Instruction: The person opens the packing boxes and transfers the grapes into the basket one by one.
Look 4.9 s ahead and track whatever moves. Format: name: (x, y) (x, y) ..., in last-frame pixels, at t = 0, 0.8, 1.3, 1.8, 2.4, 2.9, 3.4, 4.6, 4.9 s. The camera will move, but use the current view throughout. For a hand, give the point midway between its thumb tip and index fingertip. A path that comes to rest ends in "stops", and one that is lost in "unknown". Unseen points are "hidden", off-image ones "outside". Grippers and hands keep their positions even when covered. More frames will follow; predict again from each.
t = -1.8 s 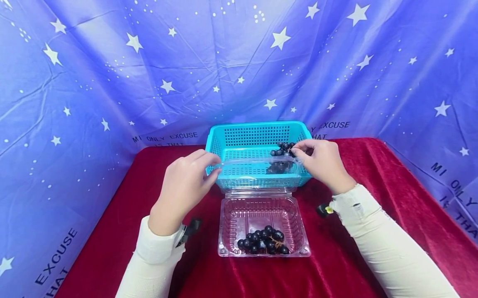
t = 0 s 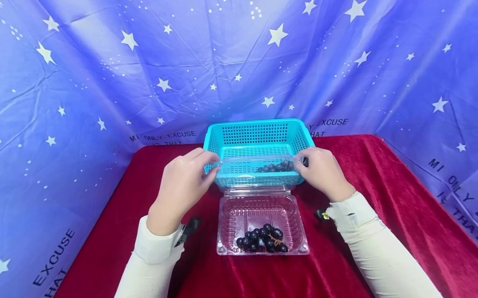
right hand: (304, 161) (308, 161) (316, 171) (299, 199) (289, 223) (293, 237) (295, 242) (294, 239) (294, 236)

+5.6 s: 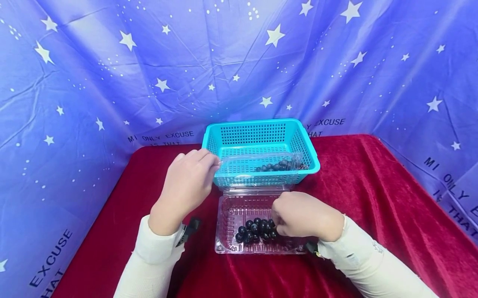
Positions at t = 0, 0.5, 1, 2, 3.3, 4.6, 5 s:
bunch of black grapes: (260, 232) (260, 231) (263, 227) (268, 220) (274, 210) (281, 199) (286, 192)
left hand: (223, 164) (223, 165) (223, 167) (223, 170) (221, 170) (213, 167) (212, 167)
right hand: (287, 229) (286, 225) (288, 220) (291, 212) (290, 202) (296, 190) (302, 183)

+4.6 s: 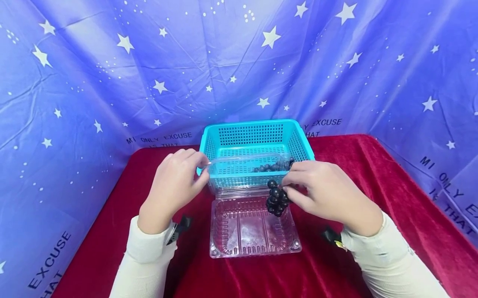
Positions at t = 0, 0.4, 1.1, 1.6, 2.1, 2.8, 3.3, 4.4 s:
bunch of black grapes: (277, 199) (282, 192) (291, 182) (300, 175) (304, 165) (305, 155) (301, 151) (290, 160)
right hand: (292, 190) (298, 182) (308, 174) (318, 165) (324, 155) (326, 144) (319, 141) (305, 153)

